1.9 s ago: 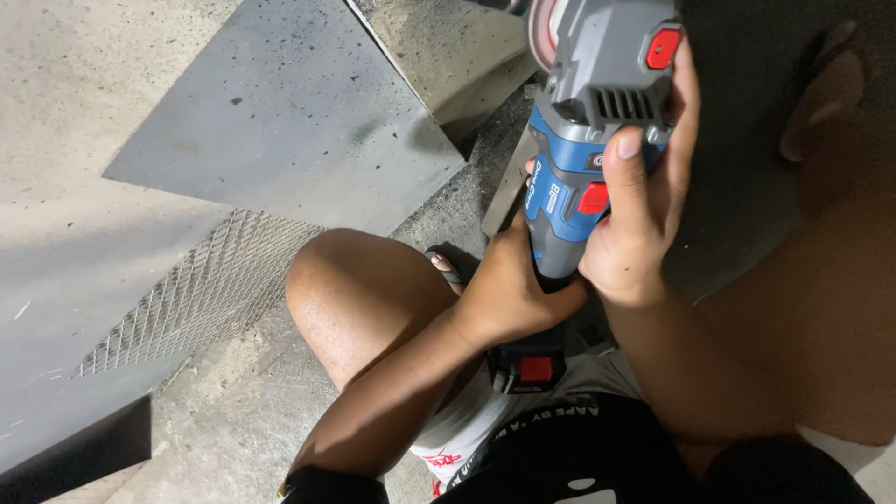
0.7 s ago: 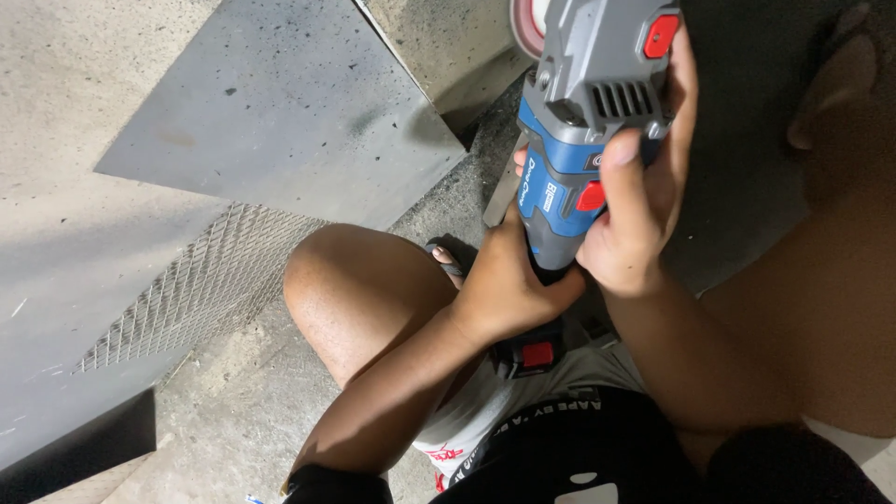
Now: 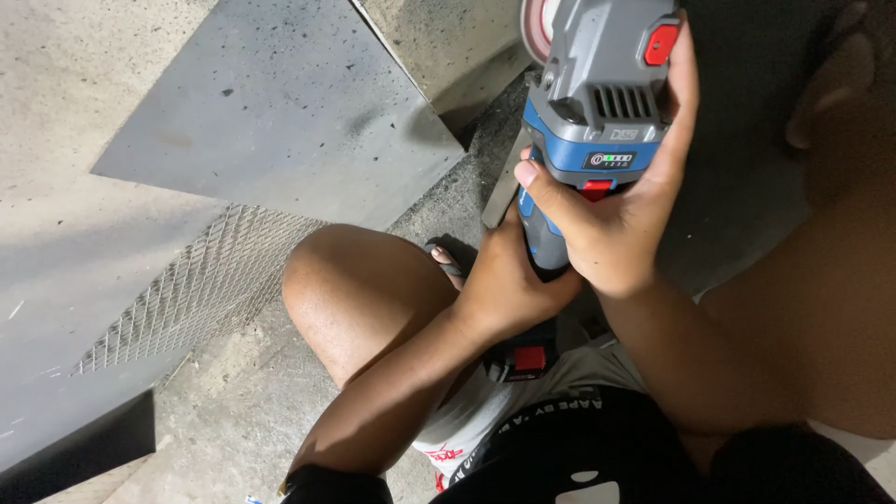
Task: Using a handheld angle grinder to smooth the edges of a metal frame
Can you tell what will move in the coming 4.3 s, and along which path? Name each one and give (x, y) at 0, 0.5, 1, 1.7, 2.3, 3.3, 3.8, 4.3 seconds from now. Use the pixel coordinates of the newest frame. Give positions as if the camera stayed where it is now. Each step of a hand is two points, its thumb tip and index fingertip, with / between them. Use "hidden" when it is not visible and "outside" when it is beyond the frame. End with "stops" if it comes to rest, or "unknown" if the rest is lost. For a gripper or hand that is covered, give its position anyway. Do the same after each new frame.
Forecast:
left hand: (576, 270)/(550, 218) (578, 272)/(549, 202) (579, 274)/(550, 209) (582, 272)/(552, 209) (577, 282)/(557, 221) (581, 283)/(556, 217) (583, 276)/(556, 199) (579, 276)/(553, 213)
right hand: (523, 168)/(674, 43) (529, 180)/(671, 44) (514, 180)/(666, 25) (513, 180)/(679, 19) (524, 172)/(687, 27) (536, 169)/(711, 32) (527, 169)/(703, 22) (513, 175)/(690, 15)

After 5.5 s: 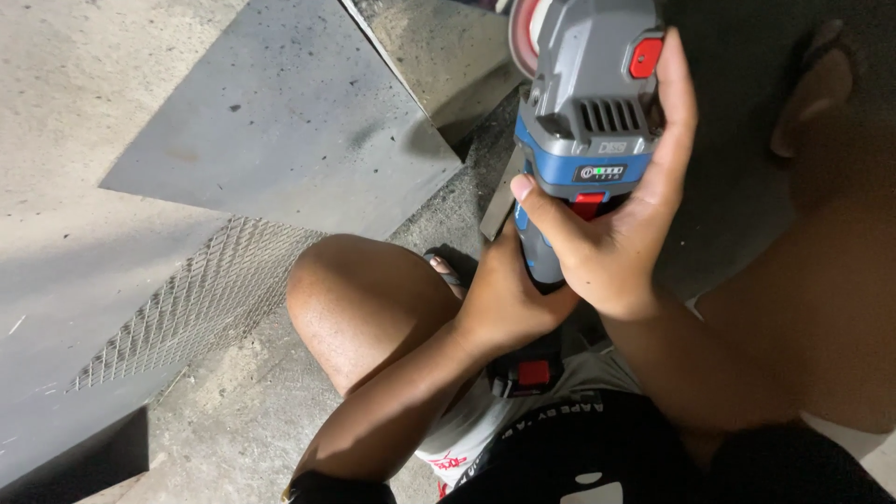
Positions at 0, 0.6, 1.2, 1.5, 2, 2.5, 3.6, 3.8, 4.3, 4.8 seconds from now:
blue and gray cordless angle grinder: (578, 176) (565, 181) (555, 182) (560, 186) (552, 181) (570, 179) (552, 186) (547, 189) (562, 189) (539, 187)
left hand: (574, 286)/(550, 229) (573, 282)/(546, 210) (566, 287)/(537, 201) (563, 287)/(540, 220) (564, 283)/(538, 200) (568, 292)/(543, 233) (542, 285)/(523, 228) (546, 288)/(524, 221) (559, 291)/(536, 231) (551, 281)/(526, 206)
right hand: (518, 182)/(670, 55) (505, 188)/(656, 49) (489, 189)/(649, 47) (498, 197)/(653, 54) (485, 188)/(646, 42) (511, 191)/(663, 61) (500, 184)/(643, 76) (492, 187)/(636, 65) (502, 189)/(642, 71) (475, 190)/(626, 49)

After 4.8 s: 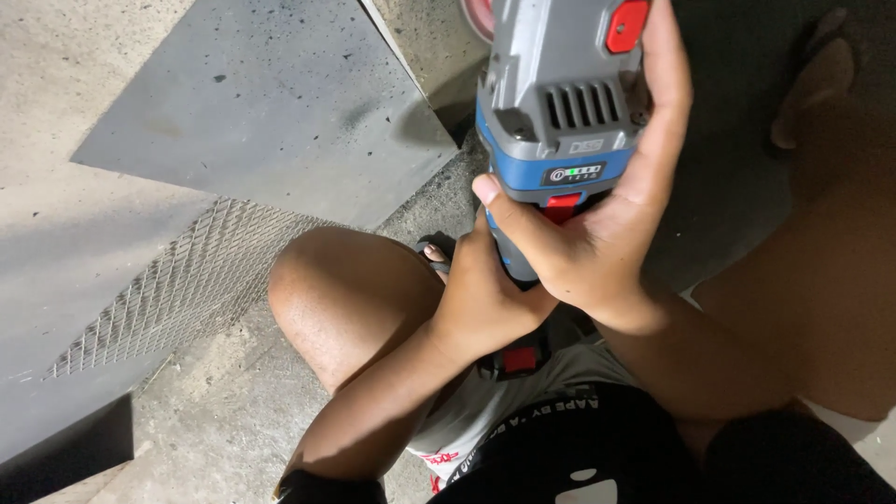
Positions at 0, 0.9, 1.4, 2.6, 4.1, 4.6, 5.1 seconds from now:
blue and gray cordless angle grinder: (552, 178) (555, 174) (583, 161) (558, 172) (615, 162) (598, 157) (599, 156)
left hand: (561, 276)/(536, 197) (570, 270)/(545, 192) (580, 278)/(559, 213) (571, 265)/(550, 193) (596, 287)/(566, 214) (581, 277)/(563, 206) (583, 272)/(562, 205)
right hand: (482, 181)/(658, 23) (493, 180)/(658, 20) (528, 168)/(684, 37) (499, 177)/(663, 31) (570, 165)/(722, 51) (556, 162)/(700, 48) (556, 159)/(709, 52)

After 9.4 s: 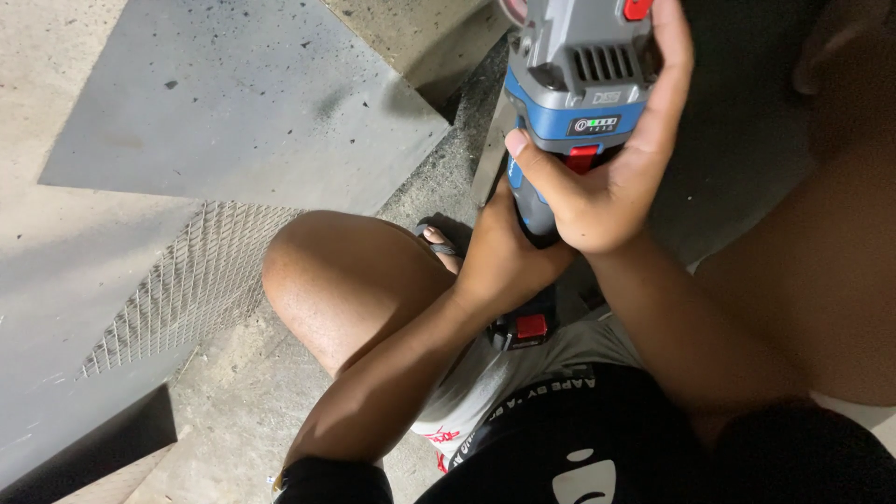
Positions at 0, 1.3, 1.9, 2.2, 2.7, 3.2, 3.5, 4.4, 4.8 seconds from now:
blue and gray cordless angle grinder: (571, 130) (578, 127) (579, 130) (569, 137) (572, 129) (574, 130) (571, 128) (584, 125) (602, 117)
left hand: (571, 246)/(544, 173) (578, 243)/(552, 179) (575, 246)/(554, 183) (575, 244)/(551, 177) (572, 249)/(555, 183) (567, 247)/(548, 178) (570, 245)/(542, 175) (574, 245)/(545, 178) (587, 239)/(565, 169)
right hand: (523, 142)/(658, 6) (533, 135)/(661, 12) (539, 138)/(663, 14) (523, 145)/(653, 6) (530, 139)/(659, 15) (528, 142)/(658, 14) (524, 141)/(658, 8) (541, 139)/(669, 12) (570, 123)/(684, 18)

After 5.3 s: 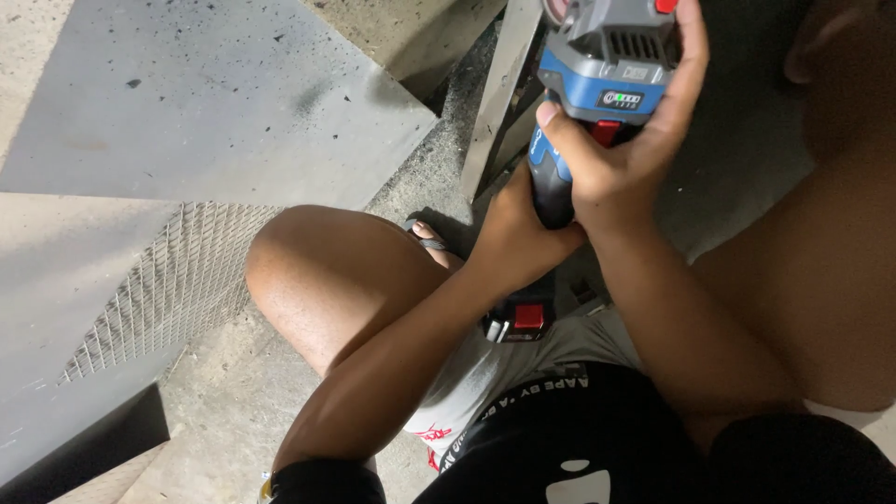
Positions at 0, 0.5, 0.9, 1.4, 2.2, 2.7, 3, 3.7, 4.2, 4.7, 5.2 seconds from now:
right hand: (553, 113)/(681, 5) (552, 109)/outside (574, 119)/(698, 10) (567, 115)/(687, 19) (555, 115)/(683, 13) (564, 113)/(681, 22) (554, 122)/(679, 19) (558, 123)/(679, 17) stops

